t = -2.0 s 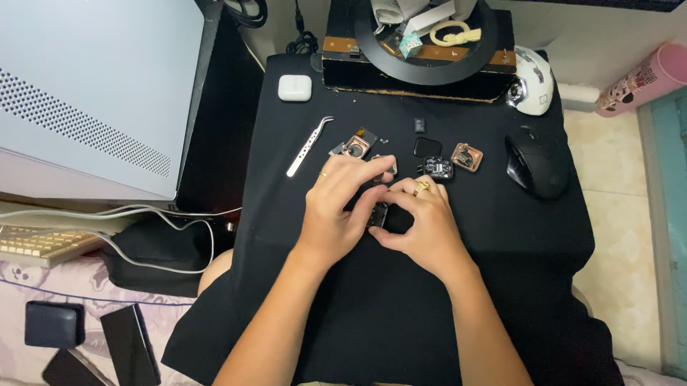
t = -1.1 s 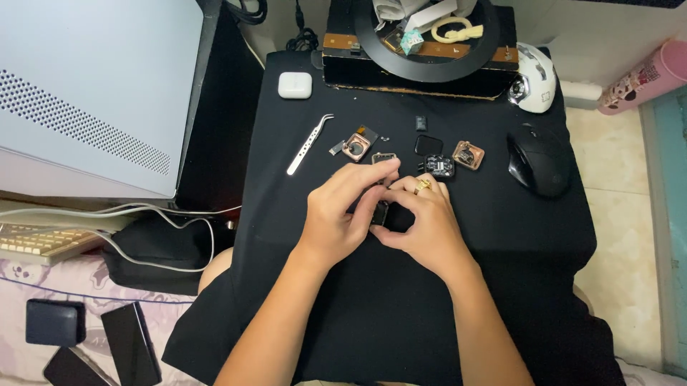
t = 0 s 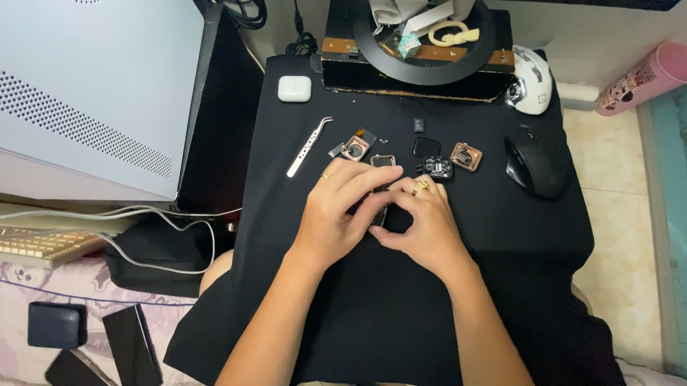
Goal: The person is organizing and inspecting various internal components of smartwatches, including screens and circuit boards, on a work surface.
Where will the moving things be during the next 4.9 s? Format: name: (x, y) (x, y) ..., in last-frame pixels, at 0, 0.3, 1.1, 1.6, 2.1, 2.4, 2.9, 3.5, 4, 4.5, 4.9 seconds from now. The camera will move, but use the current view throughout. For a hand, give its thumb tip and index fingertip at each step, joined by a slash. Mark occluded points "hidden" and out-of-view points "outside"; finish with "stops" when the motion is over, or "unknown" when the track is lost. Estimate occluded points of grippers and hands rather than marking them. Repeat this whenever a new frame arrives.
black precision screwdriver: hidden hidden (315, 172) (305, 170) (334, 190) hidden hidden hidden hidden hidden hidden
black square watch screen: (426, 147) (426, 147) (426, 147) (417, 147) (413, 162) (410, 174) (402, 203) (391, 194) (405, 190) (350, 158) (333, 154)
small dark watch battery: (419, 125) (419, 125) (419, 125) (419, 125) (419, 125) (419, 125) (419, 125) (419, 125) (419, 125) (419, 125) (419, 148)
left hand: (385, 186)/(399, 169) (377, 180)/(391, 158) (288, 154)/(288, 134) (284, 145)/(280, 125) (306, 153)/(333, 150) (398, 205)/(395, 195) (386, 192)/(387, 205) (383, 197)/(388, 194) (385, 195)/(383, 202) (336, 160)/(338, 179) (321, 155)/(323, 176)
right hand: (375, 229)/(378, 206) (375, 229)/(378, 203) (378, 221)/(376, 190) (419, 158)/(425, 142) (436, 135)/(429, 138) (421, 185)/(409, 185) (408, 207)/(400, 191) (398, 202)/(395, 199) (397, 207)/(397, 205) (415, 146)/(419, 125) (420, 133)/(415, 126)

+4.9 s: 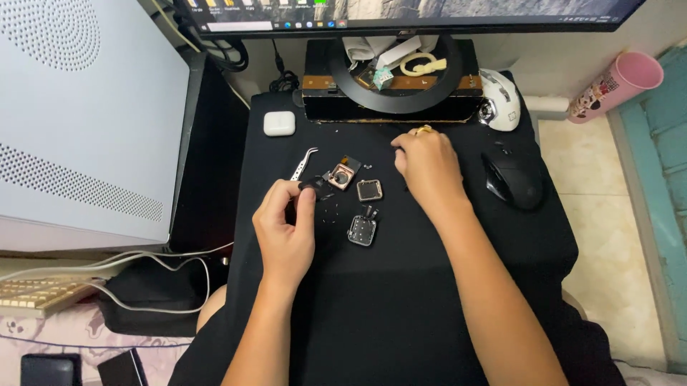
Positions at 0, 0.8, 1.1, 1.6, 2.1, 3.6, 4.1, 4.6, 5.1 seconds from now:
black precision screwdriver: hidden hidden hidden hidden hidden (312, 183) (300, 184) (285, 185) (282, 186)
black square watch screen: (315, 188) (332, 191) (329, 190) (329, 191) hidden (431, 217) hidden hidden hidden
small dark watch battery: (401, 171) (405, 217) (400, 219) (392, 223) stops
left hand: (307, 186)/(310, 206) (325, 191)/(324, 212) (322, 190)/(324, 212) (322, 191)/(323, 211) (341, 200)/(336, 212) (323, 182)/(317, 177) (306, 177)/(311, 173) (287, 177)/(301, 169) (286, 175)/(301, 172)
right hand: (402, 155)/(396, 149) (406, 220)/(403, 212) (396, 222)/(392, 221) (397, 224)/(394, 223) (404, 219)/(401, 205) (433, 211)/(432, 198) (400, 193)/(395, 179) (372, 171)/(373, 167) (371, 169)/(370, 166)

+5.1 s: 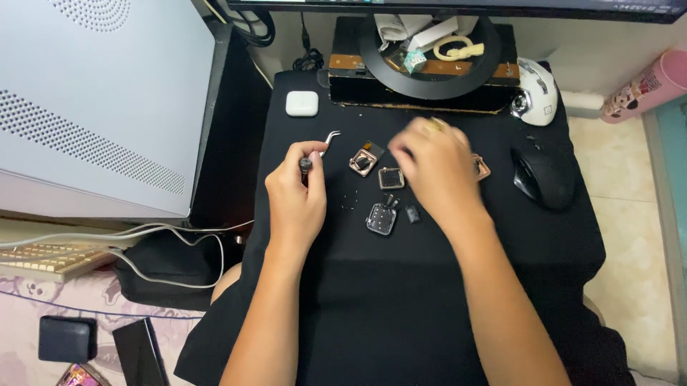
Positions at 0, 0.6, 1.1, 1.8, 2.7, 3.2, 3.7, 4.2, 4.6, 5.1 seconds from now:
black precision screwdriver: (306, 167) (306, 173) (306, 172) (310, 174) (308, 172) (313, 170) (354, 183) (358, 183) (352, 185) (370, 188)
black watch case with exposed internals: (448, 174) (448, 174) (447, 174) (429, 169) stops
rose gold watch case: (480, 166) (480, 166) (477, 168) (473, 169) (468, 177) stops
left hand: (310, 156)/(326, 154) (319, 156)/(329, 178) (320, 156)/(331, 177) (323, 158)/(334, 175) (316, 170)/(302, 157) (321, 166)/(306, 153) (358, 181)/(350, 163) (362, 184)/(354, 166) (367, 186)/(350, 159) (386, 194)/(368, 162)
right hand: (395, 156)/(395, 153) (462, 221)/(474, 207) (444, 185)/(443, 171) (464, 183)/(466, 159) (379, 227)/(387, 198) (383, 216)/(385, 199) (389, 209)/(396, 204) (393, 206)/(400, 212) (379, 221)/(400, 200) (379, 234)/(395, 200)

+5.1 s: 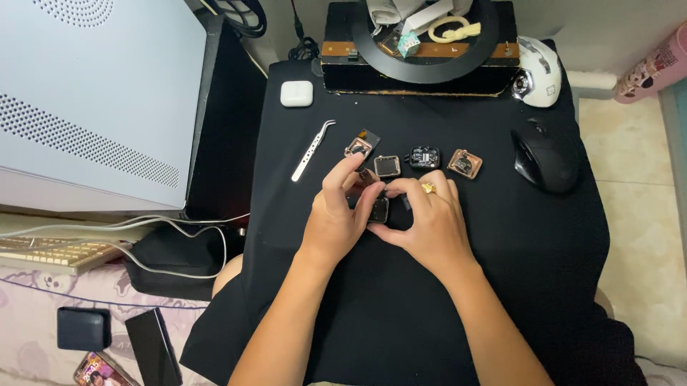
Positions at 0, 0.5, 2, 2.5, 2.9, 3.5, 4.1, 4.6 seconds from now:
left hand: (380, 183)/(359, 151) (380, 183)/(364, 151) (380, 181)/(386, 147) (382, 185)/(384, 154) (374, 180)/(375, 158) stops
right hand: (376, 224)/(389, 189) (376, 225)/(390, 192) (368, 228)/(386, 205) (376, 226)/(384, 209) (372, 225)/(382, 216) stops

